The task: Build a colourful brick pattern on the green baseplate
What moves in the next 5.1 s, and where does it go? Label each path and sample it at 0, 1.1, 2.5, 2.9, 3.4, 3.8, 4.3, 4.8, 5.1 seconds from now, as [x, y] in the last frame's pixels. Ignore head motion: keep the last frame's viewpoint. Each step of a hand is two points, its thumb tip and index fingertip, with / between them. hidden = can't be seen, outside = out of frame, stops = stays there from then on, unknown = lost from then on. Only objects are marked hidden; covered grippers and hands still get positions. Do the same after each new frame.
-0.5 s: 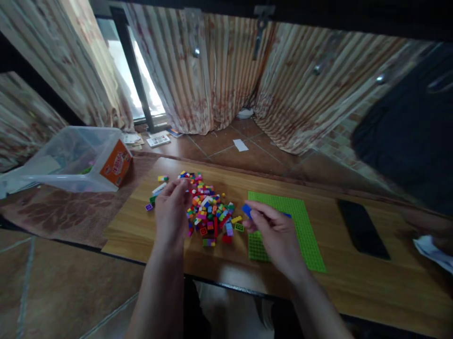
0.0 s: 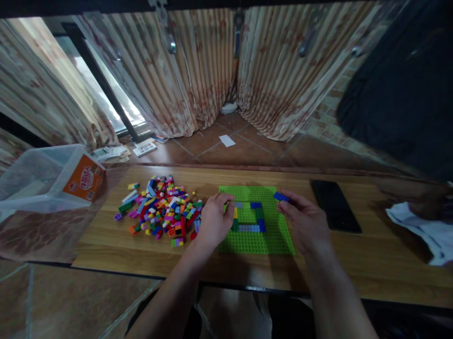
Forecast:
dark blue brick: [282, 197] [290, 198] [272, 202] [257, 209] [251, 209] [249, 209] [247, 220] [252, 212] [252, 212]
left hand: [231, 204]/[236, 202] [249, 207]/[252, 209] [229, 200]/[238, 195] [230, 203]/[238, 198] [239, 203]/[243, 196] [246, 205]/[244, 194] [248, 210]/[247, 200] [238, 203]/[240, 196] [240, 205]/[240, 197]
right hand: [277, 202]/[281, 192] [289, 200]/[286, 194] [272, 205]/[272, 199] [259, 212]/[259, 207] [255, 212]/[253, 207] [252, 213]/[251, 202] [252, 217]/[251, 214] [262, 212]/[260, 209] [255, 217]/[253, 207]

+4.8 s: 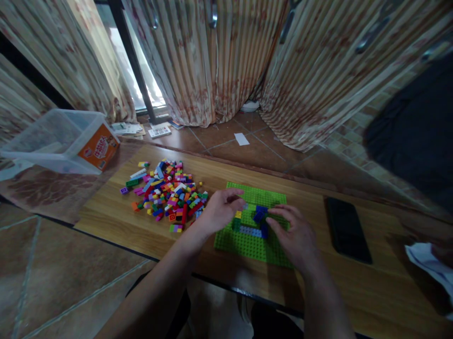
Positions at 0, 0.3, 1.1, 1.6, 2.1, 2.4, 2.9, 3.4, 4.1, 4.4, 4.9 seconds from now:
dark blue brick: [258, 215] [258, 215] [213, 226] [190, 235] stops
long red brick: hidden hidden hidden hidden hidden [193, 192] [222, 192] [271, 197] [253, 210] stops
long white brick: hidden hidden hidden hidden hidden [196, 199] [219, 198] [234, 203] [234, 209] [233, 209] [235, 214]
left hand: [246, 202]/[248, 195] [247, 204]/[248, 197] [191, 166]/[192, 162] [157, 163]/[157, 161] [155, 167]/[156, 164] [186, 173]/[190, 178] [226, 197]/[222, 202] [241, 199]/[235, 210] [239, 206]/[241, 204] [237, 206]/[239, 204] [237, 212]/[244, 208]
right hand: [268, 217]/[267, 213] [260, 220]/[259, 209] [215, 230]/[214, 226] [194, 218]/[192, 220] [182, 214]/[185, 220] [200, 197]/[200, 202] [224, 198]/[221, 204] [271, 199]/[268, 205] [257, 214]/[253, 217] [255, 215]/[253, 220] [254, 211]/[248, 213]

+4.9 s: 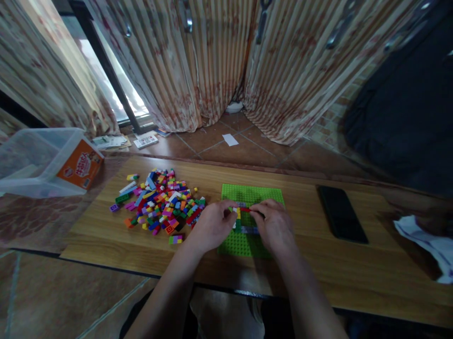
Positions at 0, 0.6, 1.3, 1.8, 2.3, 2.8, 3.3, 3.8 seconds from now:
long red brick: [249, 211] [246, 209] [247, 209] [248, 210] [248, 213] [246, 211] [258, 204] [264, 198]
right hand: [253, 210]/[247, 213] [255, 206]/[252, 207] [257, 207]/[260, 203] [263, 202]/[262, 203] [257, 209]/[256, 206] [252, 213]/[250, 213] [265, 204]/[258, 204] [269, 203]/[263, 199]

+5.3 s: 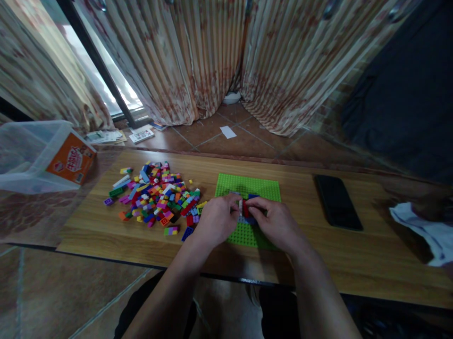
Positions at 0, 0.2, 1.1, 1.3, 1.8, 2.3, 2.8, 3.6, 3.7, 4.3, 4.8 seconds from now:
long red brick: [245, 206] [242, 207] [242, 206] [243, 205] [241, 207] [263, 194] [267, 191] [276, 190] [276, 190] [240, 196] [195, 225]
long white brick: [241, 206] [238, 207] [238, 205] [238, 205] [237, 208] [243, 206] [244, 207] [234, 194] [233, 194] [215, 179] [201, 188]
left hand: [236, 212]/[245, 203] [233, 209]/[242, 207] [231, 205]/[240, 203] [228, 204]/[239, 197] [230, 211]/[241, 208] [236, 208]/[241, 199] [237, 207]/[243, 208] [229, 199]/[230, 203] [229, 200]/[231, 203] [213, 181]/[212, 186] [203, 186]/[201, 186]
right hand: [251, 209]/[241, 209] [246, 214]/[238, 210] [242, 214]/[238, 206] [245, 213]/[242, 203] [240, 214]/[237, 210] [270, 200]/[266, 194] [276, 194]/[267, 191] [281, 195]/[275, 191] [282, 195]/[275, 192] [250, 198]/[240, 197] [204, 218]/[198, 226]

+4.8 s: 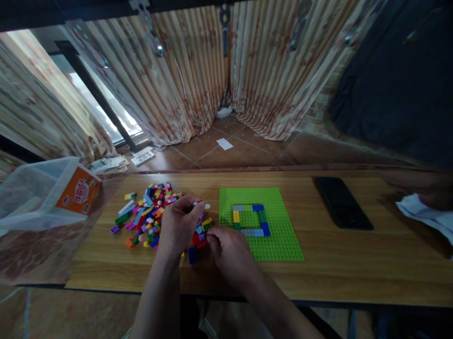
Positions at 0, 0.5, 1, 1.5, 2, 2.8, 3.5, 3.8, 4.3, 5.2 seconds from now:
dark blue brick: [193, 254] [193, 254] [193, 254] [193, 254] [193, 254] [195, 257] [236, 212] [264, 200] [249, 215] [260, 211]
long white brick: [204, 206] [207, 202] [232, 211] [225, 217] [214, 231] [213, 227] stops
left hand: [205, 204]/[204, 204] [202, 204]/[204, 204] [225, 212]/[231, 212] [193, 197]/[193, 195] [187, 201]/[190, 199] [184, 201]/[189, 199] [199, 203]/[204, 201] [221, 210]/[227, 210] [246, 221]/[254, 216] [231, 215]/[237, 209]
right hand: [211, 236]/[206, 244] [214, 229]/[208, 235] [236, 214]/[230, 206] [232, 220]/[225, 217] [215, 236]/[212, 229] [195, 267]/[189, 251] [238, 214]/[234, 205] [269, 198]/[264, 198] [255, 208]/[246, 211] [261, 214]/[259, 210]

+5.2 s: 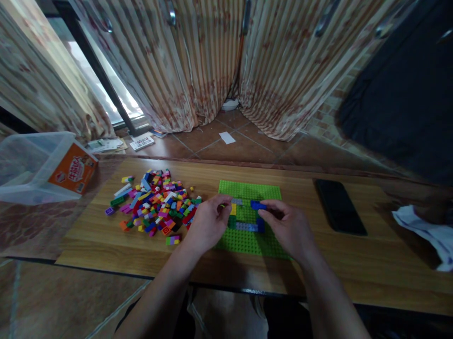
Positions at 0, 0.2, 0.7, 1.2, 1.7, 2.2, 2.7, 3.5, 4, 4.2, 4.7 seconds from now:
dark blue brick: [258, 206] [253, 212] [251, 211] [248, 208] [242, 206] stops
left hand: [230, 207]/[236, 202] [230, 211]/[236, 205] [229, 211]/[236, 206] [229, 212]/[236, 206] [229, 213]/[237, 206] [232, 217]/[239, 204] stops
right hand: [260, 209]/[258, 205] [255, 214]/[251, 208] [255, 214]/[249, 209] [251, 212]/[247, 209] [245, 210]/[244, 206] [244, 209]/[244, 205] [244, 208]/[245, 205] [249, 204]/[249, 201] stops

